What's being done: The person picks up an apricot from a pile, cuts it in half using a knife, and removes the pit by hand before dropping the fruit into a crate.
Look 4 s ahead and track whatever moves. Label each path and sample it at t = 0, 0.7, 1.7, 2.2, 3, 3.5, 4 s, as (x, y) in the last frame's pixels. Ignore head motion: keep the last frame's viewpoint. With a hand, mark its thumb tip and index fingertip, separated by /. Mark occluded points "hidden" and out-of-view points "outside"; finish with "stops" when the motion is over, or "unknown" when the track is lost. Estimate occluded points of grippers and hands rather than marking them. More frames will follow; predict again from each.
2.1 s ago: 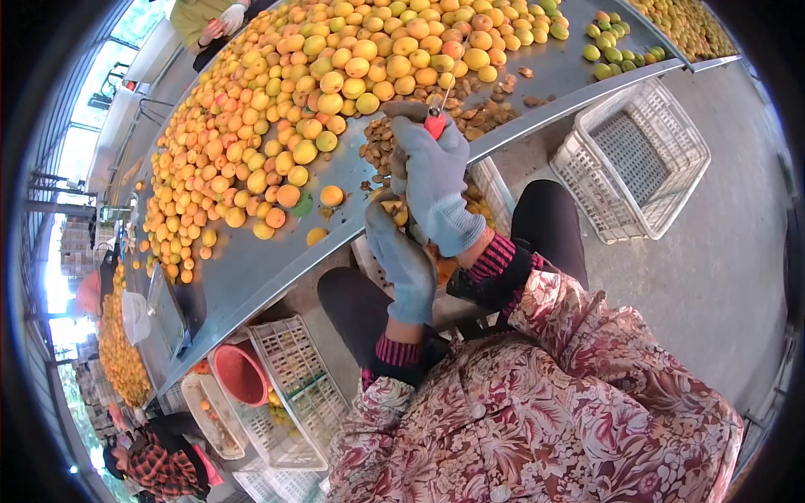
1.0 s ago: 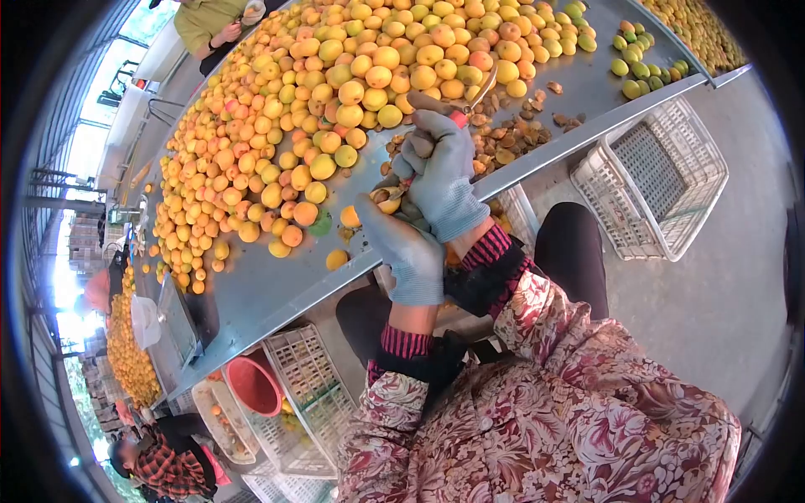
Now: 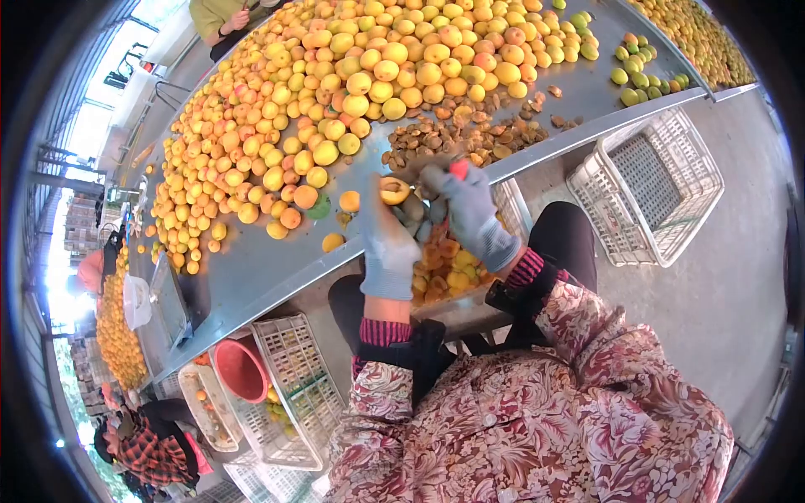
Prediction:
red-handled knife: (458, 170) (484, 133) (455, 113) (488, 89) (497, 168) (451, 298) (434, 335)
yellow apricot half: (392, 190) (426, 203) (398, 187) (369, 169) hidden hidden hidden
yellow apricot: (350, 201) (350, 201) (350, 201) (344, 199) (332, 194) (343, 270) (347, 290)
left hand: (375, 179)/(402, 180) (426, 194)/(422, 190) (375, 178)/(396, 162) (365, 169)/(374, 156) (337, 209)/(327, 172) (349, 295)/(318, 228) (344, 311)/(334, 257)
right hand: (421, 174)/(410, 175) (444, 124)/(438, 114) (422, 109)/(410, 99) (459, 73)/(447, 65) (482, 170)/(455, 173) (443, 318)/(444, 318) (431, 359)/(434, 364)

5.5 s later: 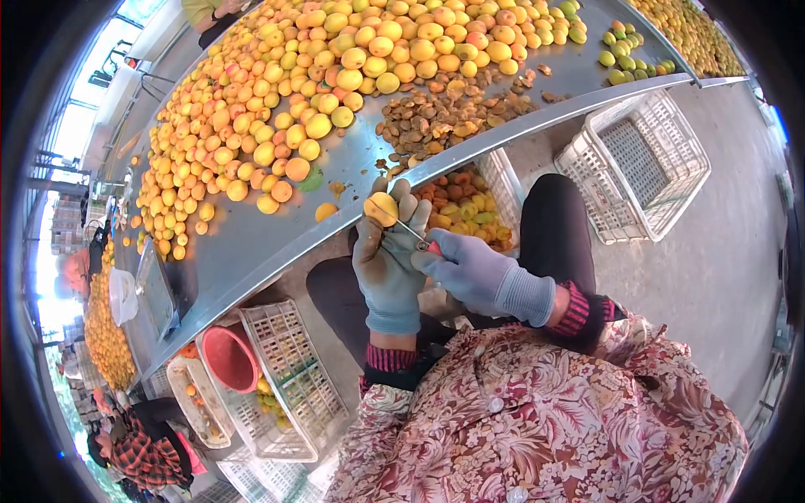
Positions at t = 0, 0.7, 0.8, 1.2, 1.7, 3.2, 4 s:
red-handled knife: (428, 244) (441, 236) (445, 235) (444, 233) (447, 240) (463, 247) (439, 183)
yellow apricot: (381, 210) (398, 204) (398, 201) (419, 198) (417, 205) (384, 203) (420, 212)
left hand: (364, 223)/(375, 184) (390, 215)/(408, 184) (395, 217)/(411, 180) (392, 209)/(447, 186) (392, 220)/(436, 191) (357, 208)/(402, 194) (430, 203)/(412, 196)
right hand: (419, 265)/(427, 263) (434, 252)/(444, 254) (431, 252)/(444, 263) (434, 247)/(450, 254) (438, 258)/(454, 254) (445, 270)/(460, 262) (416, 184)/(412, 198)

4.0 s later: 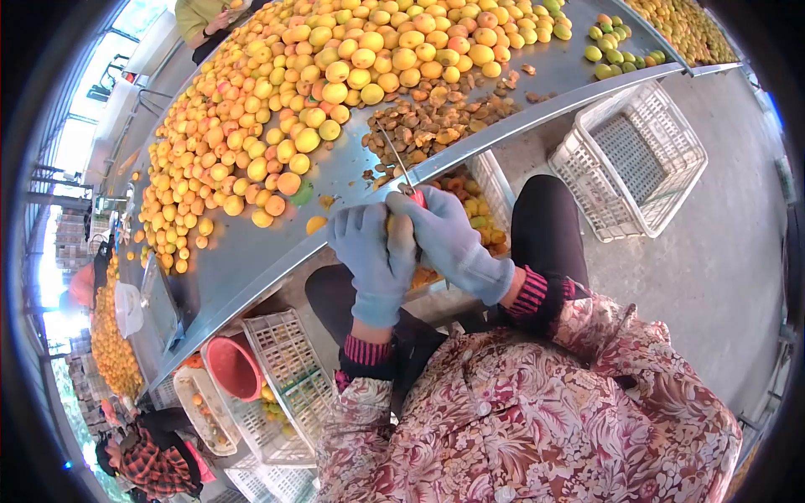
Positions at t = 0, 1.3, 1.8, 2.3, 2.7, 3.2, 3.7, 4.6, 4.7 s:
red-handled knife: (414, 194) (423, 163) (431, 184) (436, 192) (411, 182) (425, 205) (417, 205) (399, 164) (395, 166)
yellow apricot: (394, 224) (356, 205) (363, 204) (419, 197) (407, 224) (397, 232) (381, 232) (368, 168) (363, 169)
left hand: (404, 214)/(388, 208) (335, 187)/(358, 196) (340, 199)/(369, 189) (378, 220)/(369, 204) (425, 233)/(389, 204) (419, 239)/(388, 205) (390, 241)/(378, 201) (373, 168)/(371, 153) (371, 168)/(365, 149)
right hand: (391, 196)/(389, 210) (413, 151)/(391, 189) (424, 154)/(396, 191) (426, 164)/(404, 203) (408, 185)/(394, 222) (405, 215)/(399, 236) (402, 221)/(392, 236) (385, 141)/(372, 161) (379, 142)/(369, 161)

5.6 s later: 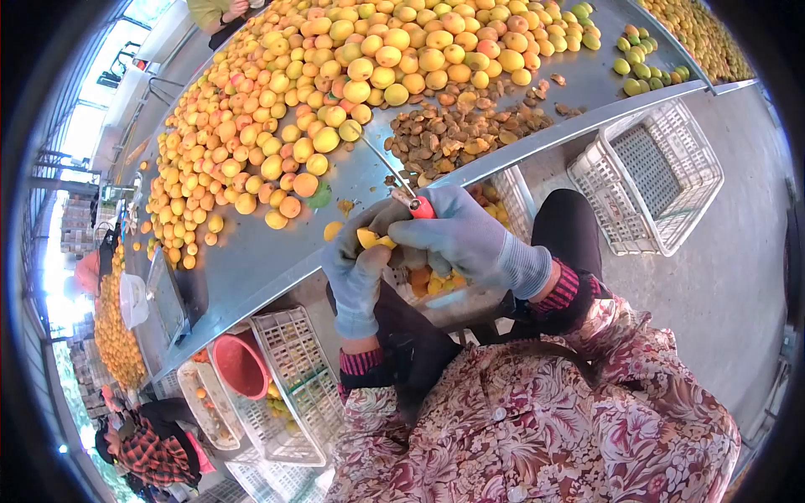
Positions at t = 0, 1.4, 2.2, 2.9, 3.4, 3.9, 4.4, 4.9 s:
red-handled knife: (416, 204) (475, 143) (473, 165) (446, 301) (450, 294) (448, 284) (449, 280) (441, 294)
yellow apricot: (374, 239) (361, 285) hidden hidden hidden hidden hidden hidden
yellow apricot: (333, 231) (333, 231) (321, 205) (347, 249) (363, 247) (374, 242) (388, 239) (396, 255)
left hand: (372, 250)/(373, 206) (326, 289)/(380, 245) (333, 216)/(326, 187) (318, 251)/(363, 213) (333, 247)/(378, 217) (348, 242)/(385, 223) (385, 243)/(407, 235) (374, 258)/(390, 226)
right hand: (392, 228)/(389, 235) (459, 153)/(444, 159) (455, 170)/(440, 184) (442, 319)/(441, 322) (441, 310)/(454, 320) (434, 301)/(447, 312) (439, 297)/(452, 299) (434, 301)/(449, 309)

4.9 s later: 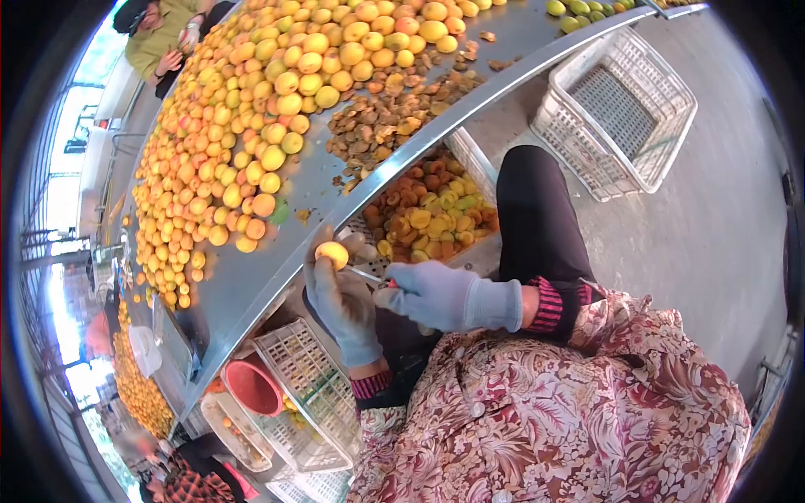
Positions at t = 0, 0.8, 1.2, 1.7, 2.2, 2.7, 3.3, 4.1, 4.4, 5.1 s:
red-handled knife: (386, 283) (398, 268) (406, 273) (403, 270) (400, 281) (423, 239) (361, 217) (369, 124) (377, 125) (313, 175)
yellow apricot: (331, 255) (343, 242) (354, 248) (358, 248) (359, 253) (350, 256) (351, 250) (303, 239) (315, 242) (304, 183)
yellow apricot half: hidden hidden hidden hidden hidden hidden hidden (352, 149) (346, 169) (346, 169)
left hand: (312, 263)/(325, 229) (318, 248)/(353, 225) (329, 250)/(358, 231) (345, 245)/(379, 233) (331, 256)/(380, 245) (338, 248)/(355, 229) (355, 245)/(335, 225) (270, 230)/(298, 218) (286, 232)/(309, 225) (290, 167)/(304, 168)
right hand: (377, 292)/(401, 296) (393, 285)/(402, 273) (396, 287)/(411, 283) (396, 283)/(408, 270) (394, 292)/(410, 279) (397, 261)/(410, 263) (345, 225)/(354, 247) (354, 142)/(367, 146) (360, 145)/(366, 148) (314, 199)/(317, 178)

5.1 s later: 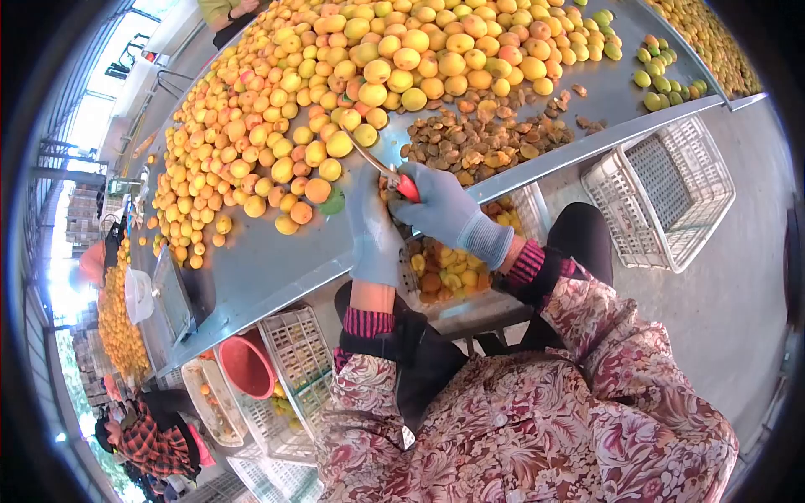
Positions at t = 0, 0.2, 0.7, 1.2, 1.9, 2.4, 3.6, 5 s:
red-handled knife: (400, 182) (442, 136) (414, 175) (456, 133) (469, 209) (483, 239) (461, 188) (520, 297)
yellow apricot: (384, 186) (379, 194) (387, 245) hidden hidden hidden hidden hidden
orange apricot: (317, 190) (317, 190) (317, 190) (317, 190) (341, 220) (429, 268) (380, 255) (427, 257)
yellow apricot half: (433, 185) (433, 185) (433, 172) (433, 157) (430, 176) (430, 176) (449, 207) hidden
left hand: (373, 165)/(387, 170) (369, 181)/(378, 170) (385, 228)/(391, 237) (392, 175)/(379, 167) (327, 222)/(329, 202) (425, 288)/(412, 239) (393, 284)/(371, 240) (424, 276)/(408, 220)
right hand: (397, 209)/(402, 186) (421, 163)/(429, 148) (435, 185)/(438, 182) (437, 152)/(438, 157) (446, 239)/(431, 222) (459, 267)/(439, 245) (461, 179)/(446, 189) (515, 324)/(506, 325)

